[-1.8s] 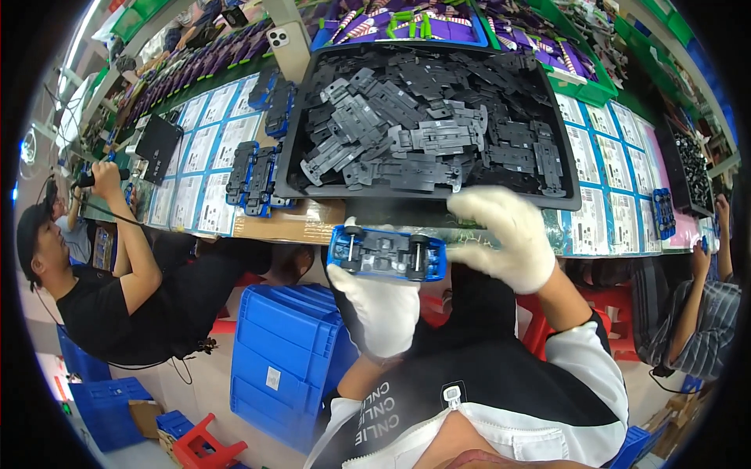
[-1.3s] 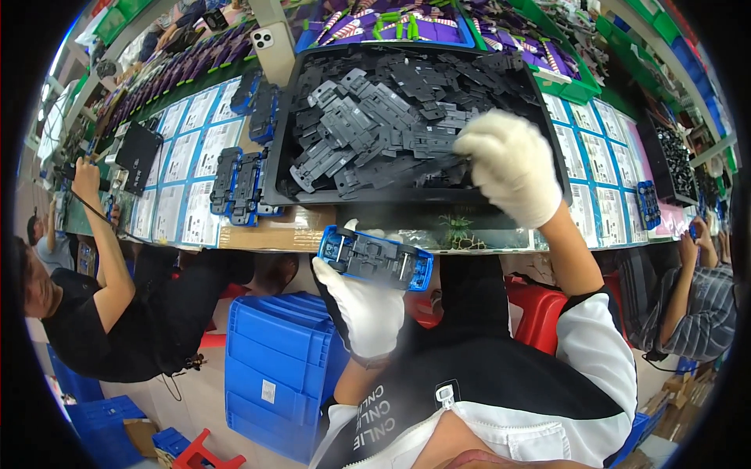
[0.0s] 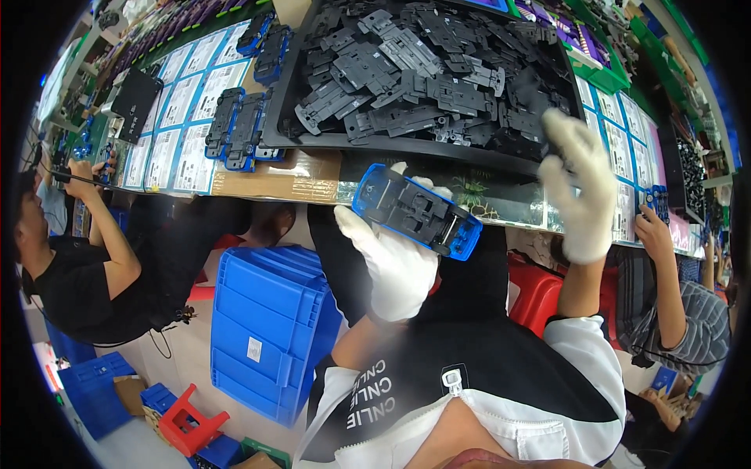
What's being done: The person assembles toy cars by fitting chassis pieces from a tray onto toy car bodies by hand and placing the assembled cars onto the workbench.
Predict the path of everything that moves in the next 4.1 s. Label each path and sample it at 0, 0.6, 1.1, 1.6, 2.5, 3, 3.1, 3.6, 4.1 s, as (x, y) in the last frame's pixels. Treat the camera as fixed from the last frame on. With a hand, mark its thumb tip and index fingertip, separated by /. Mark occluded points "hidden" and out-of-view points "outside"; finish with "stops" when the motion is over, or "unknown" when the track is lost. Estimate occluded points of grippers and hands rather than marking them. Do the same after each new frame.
blue toy car body: (417, 212) (412, 202) (403, 209) (391, 223) hidden hidden hidden hidden hidden
blue toy car body: hidden hidden hidden hidden hidden (644, 215) (650, 212) (436, 202) (413, 207)
black chassis plate: (537, 108) (412, 203) (405, 213) (391, 224) hidden hidden hidden hidden hidden
left hand: (332, 210)/(400, 172) (420, 199)/(402, 168) (386, 198)/(378, 171) (384, 214)/(376, 185) (177, 127)/(185, 117) (204, 137)/(199, 115) (299, 153)/(303, 127) (352, 203)/(406, 161) (338, 197)/(391, 166)
right hand: (541, 162)/(543, 123) (434, 240)/(425, 206) (445, 255)/(449, 191) (452, 232)/(433, 203) (601, 206)/(600, 196) (636, 232)/(641, 234) (639, 234)/(646, 235) (491, 250)/(493, 222) (498, 71)/(507, 70)

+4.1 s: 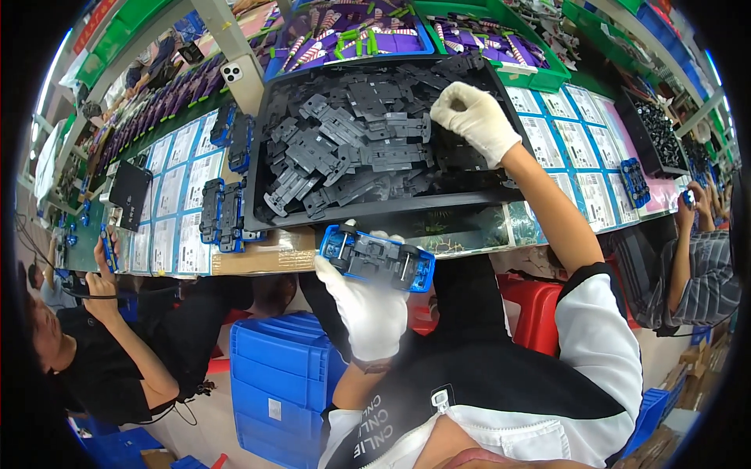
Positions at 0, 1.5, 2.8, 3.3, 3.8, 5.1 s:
black chassis plate: hidden (461, 128) (371, 256) (368, 255) (381, 257) (369, 268)
left hand: (311, 263)/(351, 229) (312, 268)/(366, 222) (316, 263)/(363, 217) (366, 233)/(366, 224) (358, 243)/(366, 225) (329, 235)/(347, 228)
right hand: (431, 116)/(439, 112) (466, 143)/(468, 115) (403, 280)/(388, 250) (422, 262)/(418, 231) (427, 262)/(412, 238) (408, 288)/(410, 242)

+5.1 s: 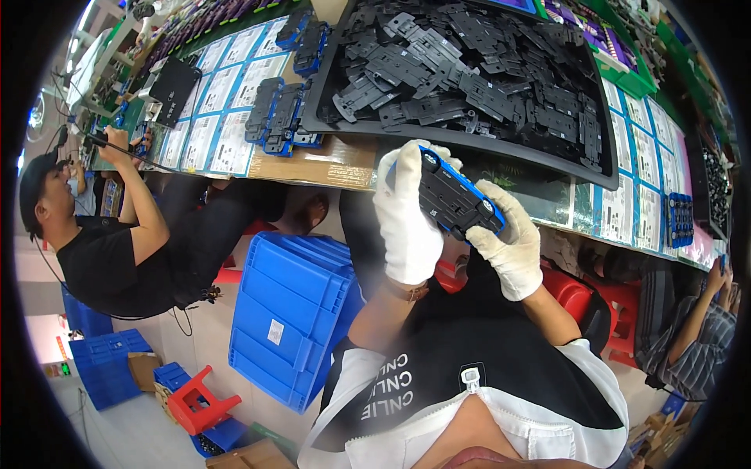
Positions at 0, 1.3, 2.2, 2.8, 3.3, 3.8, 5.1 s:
blue toy car body: (448, 193) (458, 230) (465, 225) (229, 119) stops
blue toy car body: hidden hidden hidden hidden (673, 223) (670, 190) (462, 198)
black chassis plate: (446, 197) (458, 232) (465, 226) (229, 116) stops
left hand: (405, 151)/(423, 150) (469, 218)/(437, 176) (472, 227)/(453, 194) (208, 134)/(208, 129) (205, 119)/(202, 125) (426, 180)/(427, 143) (397, 184)/(450, 164)
right hand: (467, 234)/(480, 187) (455, 198)/(445, 181) (468, 192)/(475, 159) (611, 184)/(604, 166) (667, 233)/(676, 238) (663, 226)/(670, 227) (558, 120)/(568, 115)

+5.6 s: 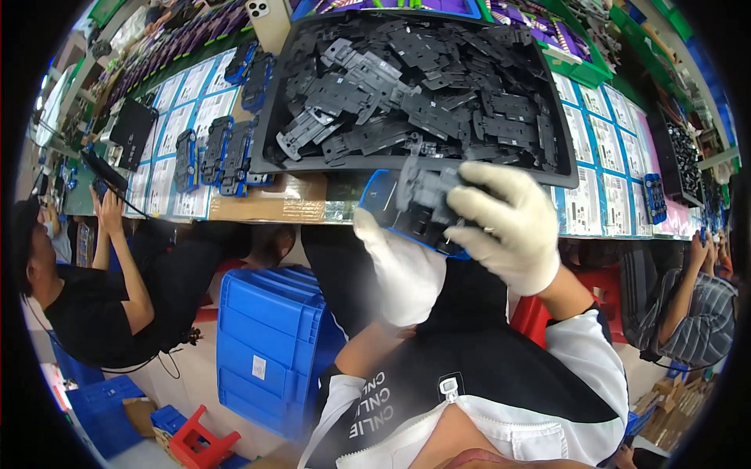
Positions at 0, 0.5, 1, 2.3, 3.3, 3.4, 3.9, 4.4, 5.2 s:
blue toy car body: (417, 215) (415, 205) (389, 209) (378, 223) (161, 182) (154, 179) (159, 175) (168, 169) (168, 169)
blue toy car body: hidden hidden hidden hidden hidden hidden (637, 205) (466, 208) (373, 227)
black chassis plate: (444, 192) (418, 204) (393, 209) (380, 224) (162, 181) (155, 178) (159, 174) (166, 168) (166, 168)
left hand: (350, 214)/(405, 180) (401, 209)/(408, 182) (373, 198)/(373, 177) (363, 213)/(359, 190) (150, 178)/(150, 173) (155, 169)/(154, 168) (181, 183)/(169, 162) (430, 234)/(425, 173) (305, 227)/(353, 191)
right hand: (462, 224)/(462, 189) (426, 232)/(418, 211) (441, 247)/(453, 188) (425, 250)/(416, 207) (569, 191)/(566, 180) (596, 201)/(599, 193) (635, 227)/(641, 229) (502, 247)/(513, 232) (482, 103)/(474, 87)

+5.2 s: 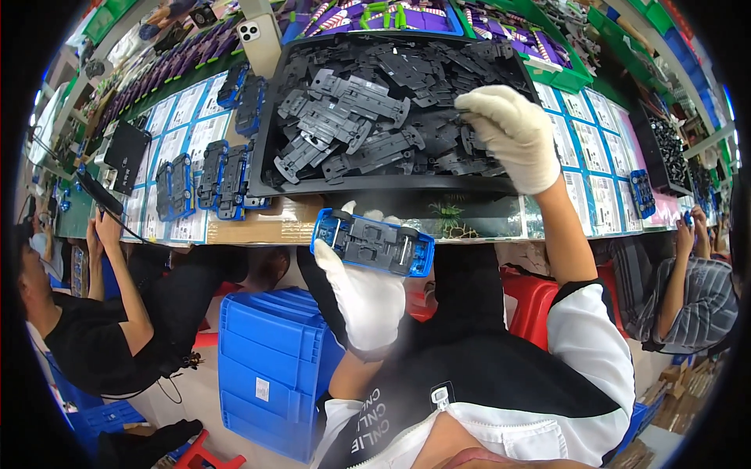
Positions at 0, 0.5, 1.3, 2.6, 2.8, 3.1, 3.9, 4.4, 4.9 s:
blue toy car body: (373, 243) (385, 240) (391, 244) (367, 240) (370, 240) (374, 239) (151, 205) hidden hidden
blue toy car body: hidden hidden hidden hidden hidden hidden hidden (636, 195) (629, 176)
black chassis plate: hidden (484, 126) (492, 130) (370, 242) (372, 242) (374, 240) (150, 203) hidden hidden
left hand: (308, 245)/(352, 209) (318, 242)/(366, 205) (313, 250)/(371, 203) (348, 232)/(343, 201) (355, 234)/(344, 206) (364, 230)/(355, 207) (146, 204)/(146, 208) (136, 206)/(132, 208) (345, 240)/(343, 206)
right hand: (472, 120)/(464, 105) (479, 145)/(500, 122) (480, 144)/(485, 117) (430, 257)/(432, 198) (417, 265)/(412, 216) (406, 276)/(407, 216) (473, 252)/(469, 240) (623, 211)/(635, 209) (625, 214)/(633, 213)

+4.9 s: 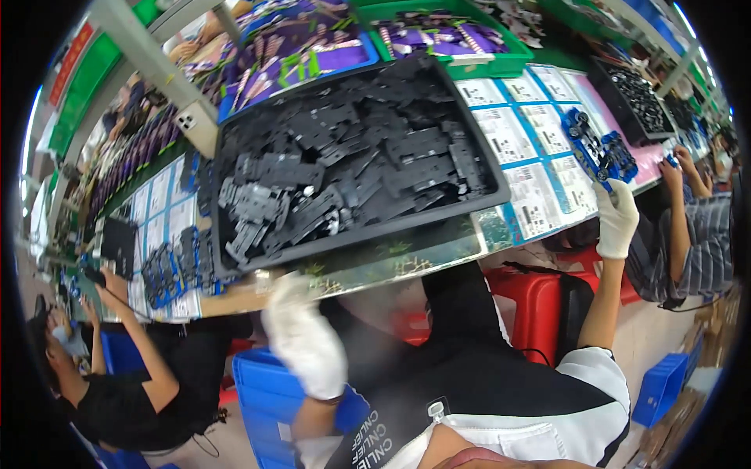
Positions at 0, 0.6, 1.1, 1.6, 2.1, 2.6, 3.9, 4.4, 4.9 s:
blue toy car body: (589, 145) (306, 298) (310, 295) (305, 297) (299, 295) (292, 303) (149, 283) hidden hidden
blue toy car body: hidden hidden hidden hidden hidden hidden hidden (618, 161) (568, 141)
black chassis plate: hidden hidden (313, 97) (309, 295) (303, 293) (296, 301) (149, 282) hidden hidden
left hand: (286, 311)/(281, 280) (268, 311)/(284, 276) (260, 319)/(291, 268) (269, 318)/(296, 269) (280, 293)/(282, 271) (275, 300)/(277, 280) (138, 296)/(134, 290) (135, 294)/(128, 292) (292, 312)/(285, 267)
right hand: (596, 189)/(604, 184) (328, 167)/(335, 135) (321, 114)/(325, 84) (343, 320)/(314, 293) (336, 305)/(332, 263) (334, 317)/(325, 265) (439, 244)/(430, 228) (619, 180)/(628, 177) (581, 184)/(588, 178)

